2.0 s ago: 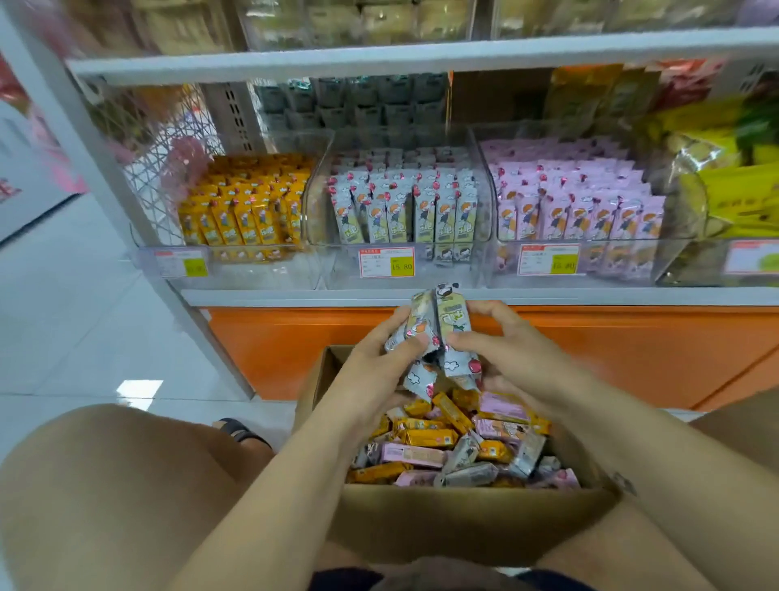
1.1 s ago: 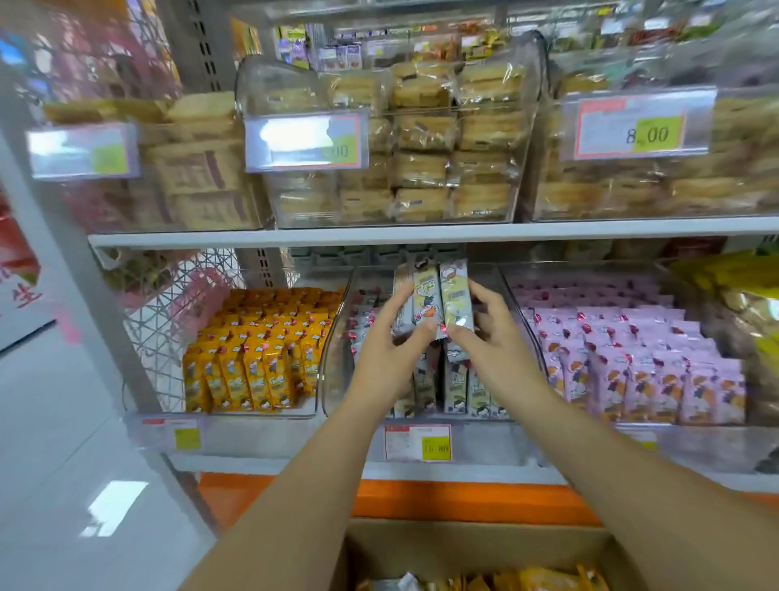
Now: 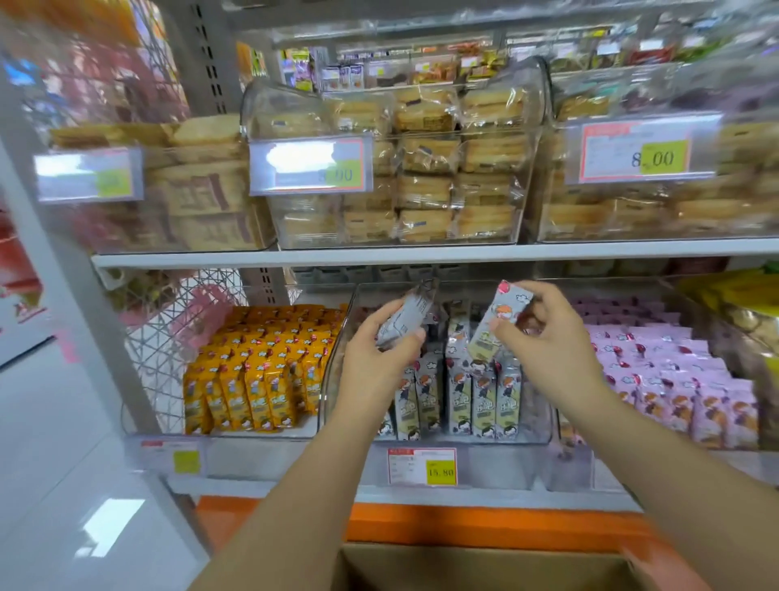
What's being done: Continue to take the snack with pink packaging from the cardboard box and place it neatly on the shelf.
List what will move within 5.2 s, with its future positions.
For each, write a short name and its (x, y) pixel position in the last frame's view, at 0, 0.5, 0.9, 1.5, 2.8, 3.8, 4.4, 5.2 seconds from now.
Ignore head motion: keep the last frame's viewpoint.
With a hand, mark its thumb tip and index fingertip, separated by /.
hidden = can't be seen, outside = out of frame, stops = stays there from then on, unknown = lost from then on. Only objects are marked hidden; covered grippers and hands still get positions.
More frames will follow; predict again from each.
white snack packet: (499, 320) (509, 361) (523, 382) (516, 403) (510, 428) stops
white snack packet: (405, 319) (432, 373) (472, 373) (487, 392) (483, 423) stops
white snack packet: hidden (459, 327) (459, 327) (459, 327) (478, 320) (477, 311) (462, 311) hidden
white snack packet: hidden hidden (408, 321) (408, 321) (416, 302) (410, 318) stops
left hand: (423, 327)/(404, 297) (427, 336)/(419, 366) (442, 355)/(446, 362) (484, 423)/(473, 400) (431, 301)/(423, 303) (414, 353)/(425, 344) (406, 356)/(417, 341) (412, 395)/(413, 338)
right hand: (491, 317)/(505, 287) (500, 346)/(507, 326) (513, 376)/(517, 340) (508, 372)/(499, 344) (495, 329)/(475, 304) (440, 381)/(462, 356) (475, 318)/(473, 298) (429, 381)/(423, 347)

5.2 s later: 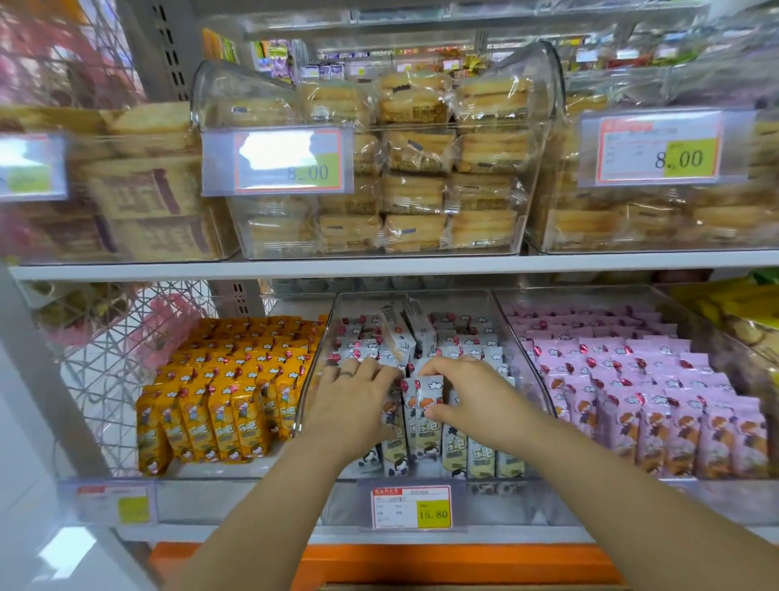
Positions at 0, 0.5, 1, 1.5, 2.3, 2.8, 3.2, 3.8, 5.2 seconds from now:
white snack packet: (397, 331) (397, 331) (397, 331) (397, 331) (397, 331) (390, 336) (378, 331) (418, 422) (422, 435)
white snack packet: (420, 325) (420, 325) (420, 325) (420, 325) (420, 325) (420, 325) (420, 325) (420, 325) (386, 393)
left hand: (399, 419)/(400, 355) (390, 412)/(405, 360) (412, 405)/(409, 374) (412, 404)/(407, 375) (377, 389)/(390, 349) (334, 360)/(352, 339) (325, 366)/(335, 327) (347, 389)/(346, 356) (369, 394)/(377, 360)
right hand: (418, 405)/(411, 365) (420, 410)/(413, 373) (419, 409)/(412, 373) (420, 409)/(412, 375) (401, 352)/(393, 322) (387, 356)/(382, 326) (399, 320)/(395, 310) (405, 410)/(411, 377) (381, 361)/(383, 347)

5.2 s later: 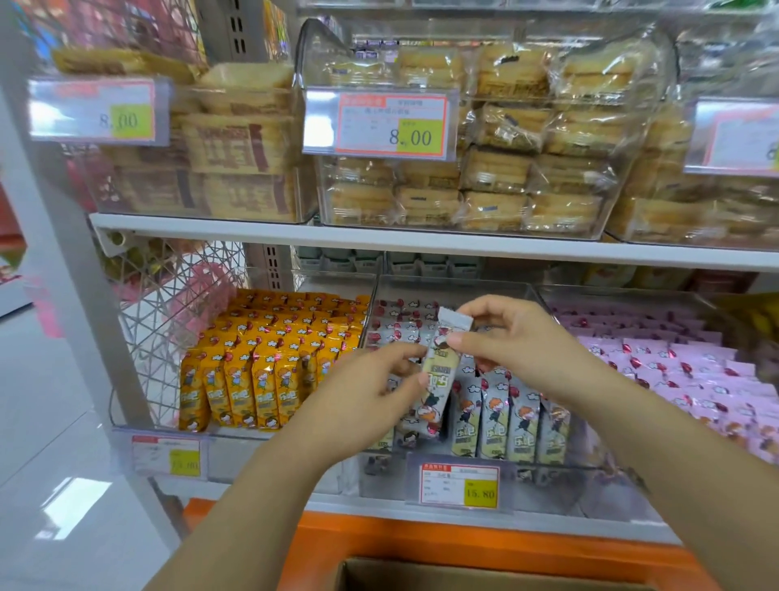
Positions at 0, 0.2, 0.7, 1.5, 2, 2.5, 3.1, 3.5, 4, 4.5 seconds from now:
white snack packet: (438, 372) (451, 342) (436, 357) (392, 409) (485, 330) (488, 335) (475, 330) (453, 363) (443, 420) (443, 412)
left hand: (426, 370)/(432, 339) (416, 363)/(421, 336) (428, 332)/(420, 280) (366, 345)/(377, 328) (435, 371)/(437, 357) (438, 387)/(431, 362) (419, 389)/(429, 357) (414, 383)/(420, 361) (414, 375)/(428, 342) (423, 385)/(425, 344)
right hand: (443, 337)/(444, 324) (468, 324)/(465, 307) (448, 372)/(454, 327) (382, 411)/(383, 377) (485, 325)/(496, 307) (491, 331)/(498, 312) (488, 322)/(495, 316) (452, 352)/(448, 337) (418, 386)/(434, 363) (440, 428)/(431, 351)

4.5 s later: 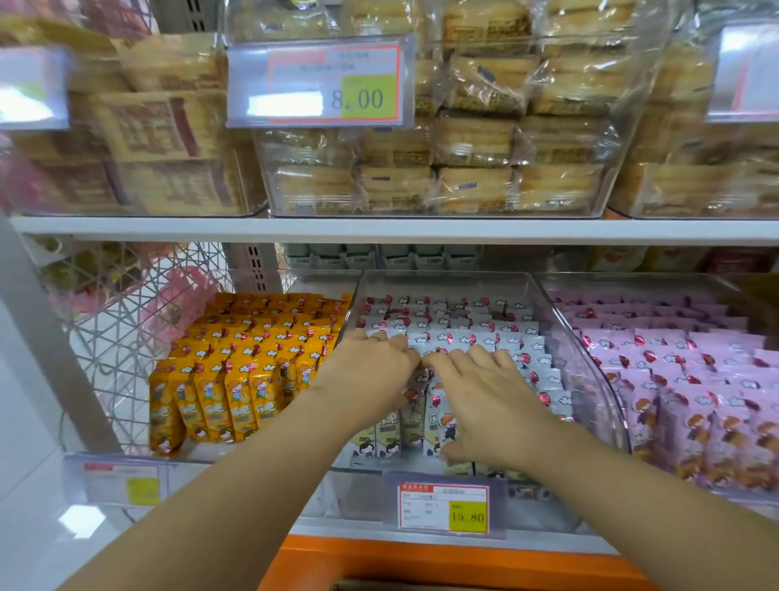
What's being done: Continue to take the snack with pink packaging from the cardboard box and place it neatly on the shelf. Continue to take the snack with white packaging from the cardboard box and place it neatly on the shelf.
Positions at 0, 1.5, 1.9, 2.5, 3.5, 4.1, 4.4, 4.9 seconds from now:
white snack packet: hidden hidden hidden outside (620, 435) (540, 345) (486, 322) (468, 333)
pair of white snack packets: hidden outside outside outside (474, 415) (462, 462) stops
left hand: (412, 390)/(414, 345) outside outside outside (468, 453)/(484, 361) (409, 342)/(426, 324) (414, 341)/(422, 324) (431, 317)/(441, 310)
right hand: (431, 440)/(419, 353) outside outside outside (606, 458)/(631, 424) (533, 343)/(559, 296) (484, 295)/(504, 294) (482, 347)/(485, 322)

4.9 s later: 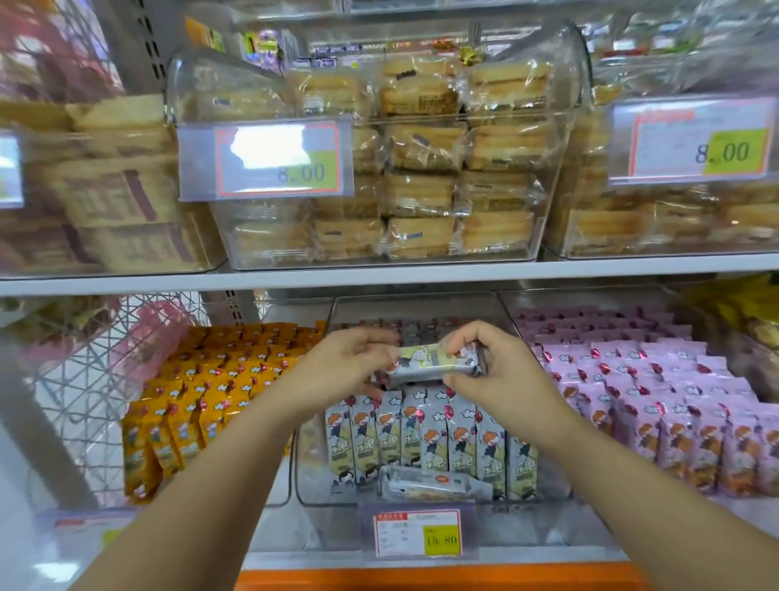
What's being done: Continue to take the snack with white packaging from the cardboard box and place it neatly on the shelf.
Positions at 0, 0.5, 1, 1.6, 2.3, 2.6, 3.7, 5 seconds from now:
white snack packet: (432, 362) (417, 358) (426, 339) (408, 377) hidden hidden hidden hidden
pair of white snack packets: (435, 485) (435, 485) (435, 485) (435, 485) (428, 483) (398, 440) (310, 465) (392, 378)
left hand: (397, 348)/(407, 339) (420, 334)/(408, 295) (395, 372)/(390, 347) (378, 367)/(386, 345) (402, 491)/(410, 466) (396, 420)/(401, 400) (280, 460)/(290, 416) (381, 412)/(366, 346)
right hand: (446, 374)/(445, 352) (399, 353)/(405, 321) (433, 331)/(442, 309) (403, 376)/(392, 362) (459, 485)/(459, 493) (415, 463)/(411, 450) (363, 493)/(345, 471) (383, 366)/(400, 341)

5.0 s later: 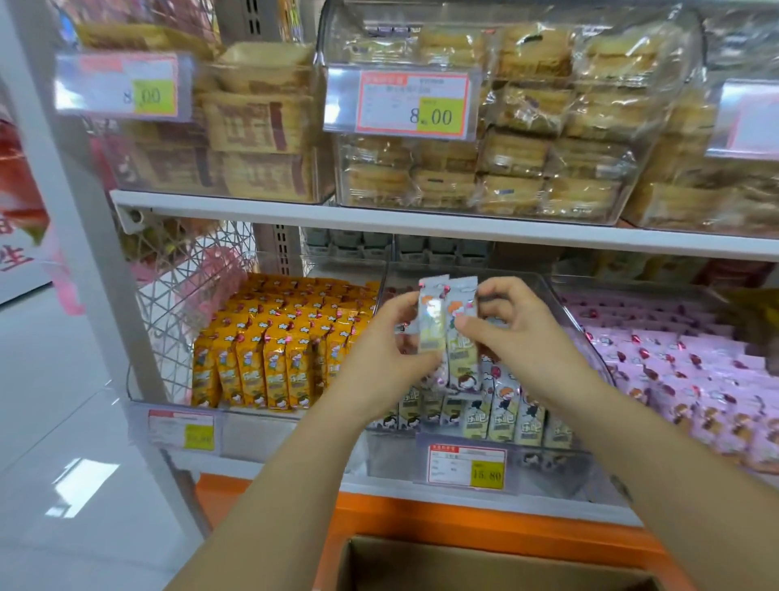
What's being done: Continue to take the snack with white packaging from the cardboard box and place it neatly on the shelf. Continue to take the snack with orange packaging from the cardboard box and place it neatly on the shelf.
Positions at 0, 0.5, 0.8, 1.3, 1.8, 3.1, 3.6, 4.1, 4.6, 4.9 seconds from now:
pair of white snack packets: (447, 333) (441, 384) (443, 400) (440, 383) stops
left hand: (444, 355)/(435, 295) (410, 377)/(423, 332) (422, 399)/(438, 348) (500, 470)/(517, 443) outside outside outside outside outside outside
right hand: (451, 314)/(469, 292) (444, 374)/(452, 342) (448, 393)/(452, 350) (522, 505)/(521, 498) outside outside outside outside outside outside

